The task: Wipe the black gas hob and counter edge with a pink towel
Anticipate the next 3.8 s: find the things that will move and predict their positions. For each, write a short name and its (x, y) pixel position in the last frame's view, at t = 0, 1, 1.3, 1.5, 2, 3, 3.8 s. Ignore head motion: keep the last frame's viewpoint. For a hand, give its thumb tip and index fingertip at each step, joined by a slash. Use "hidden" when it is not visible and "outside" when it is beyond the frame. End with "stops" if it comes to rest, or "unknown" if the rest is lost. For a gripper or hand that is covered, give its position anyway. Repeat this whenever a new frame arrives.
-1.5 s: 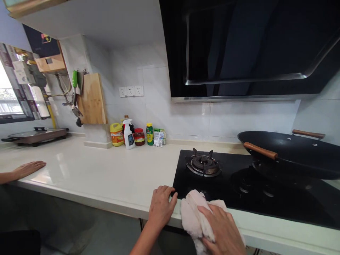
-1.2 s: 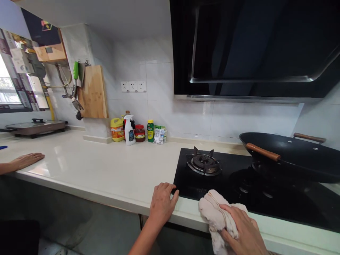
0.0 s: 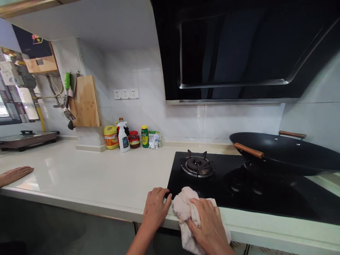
pink towel: (192, 217) (242, 216) (202, 215) (205, 213) (224, 215) (196, 222) (205, 220)
left hand: (169, 195)/(170, 194) (169, 195)/(170, 195) (168, 195)/(170, 194) (168, 195)/(170, 195) (169, 195)/(170, 194) (191, 211)/(192, 201) (203, 210)/(205, 199)
right hand: (190, 218)/(190, 202) (239, 210)/(241, 202) (201, 213)/(202, 200) (204, 215)/(205, 202) (220, 208)/(223, 199) (198, 217)/(195, 197) (215, 203)/(212, 204)

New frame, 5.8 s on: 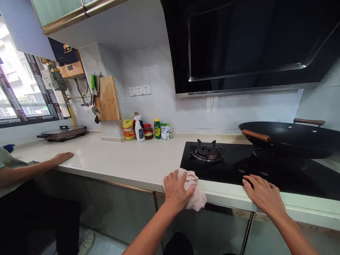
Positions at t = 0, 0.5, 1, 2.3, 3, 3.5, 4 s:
pink towel: (190, 190) (199, 190) hidden (238, 199) (167, 188) (226, 201) (209, 198)
left hand: (192, 186)/(186, 173) (205, 200)/(200, 185) unknown

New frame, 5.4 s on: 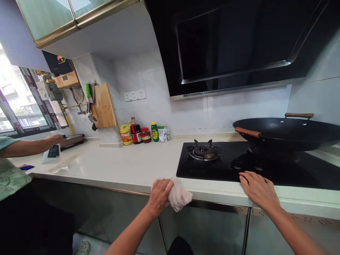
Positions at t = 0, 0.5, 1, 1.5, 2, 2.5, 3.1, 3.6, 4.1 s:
pink towel: (177, 194) (171, 193) (185, 195) (151, 192) (156, 191) (165, 173) (164, 170) (175, 151) (181, 154)
left hand: (174, 196)/(175, 182) (170, 195)/(170, 181) (177, 195)/(181, 185) (147, 194)/(149, 182) (148, 192)/(149, 179) (162, 164)/(163, 161) (169, 171)/(162, 160) (176, 149)/(175, 148) (183, 154)/(182, 152)
right hand: (243, 178)/(240, 175) (241, 178)/(240, 175) (243, 179)/(241, 175) (242, 179)/(240, 175) (243, 179)/(240, 175) (243, 179)/(240, 175) (239, 178)/(239, 175) (236, 176)/(238, 173) (236, 176)/(238, 173)

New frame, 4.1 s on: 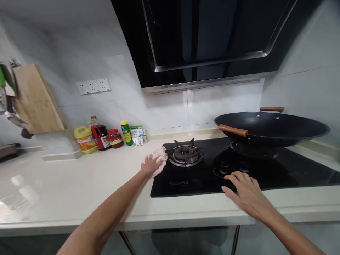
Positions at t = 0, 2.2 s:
right hand: (224, 187)/(224, 181) (230, 186)/(230, 182)

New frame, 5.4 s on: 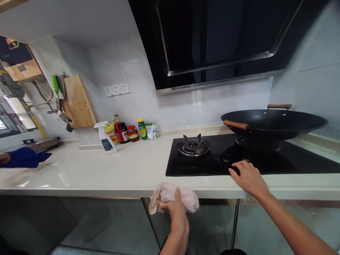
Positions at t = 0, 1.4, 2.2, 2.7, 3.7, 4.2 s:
pink towel: (174, 199) (170, 185) (225, 182) (163, 185) (257, 186) (199, 183)
left hand: (175, 187)/(165, 185) (154, 166)/(154, 168) (156, 170)/(156, 170) (151, 171)/(153, 169) (157, 170)/(157, 170) (157, 171)/(157, 170)
right hand: (231, 169)/(232, 167) (155, 205)/(157, 176) (224, 175)/(226, 173) (158, 186)/(154, 180) (268, 199)/(256, 178) (195, 180)/(190, 168)

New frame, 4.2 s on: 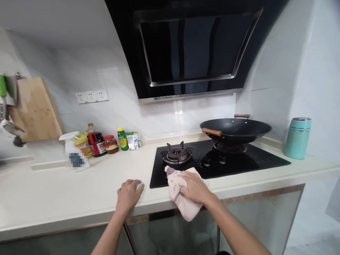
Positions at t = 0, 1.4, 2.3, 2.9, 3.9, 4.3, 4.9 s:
pink towel: (185, 191) (221, 175) (193, 187) (173, 196) (214, 192) (163, 204) (220, 191)
right hand: (181, 189)/(175, 176) (216, 172)/(217, 169) unknown

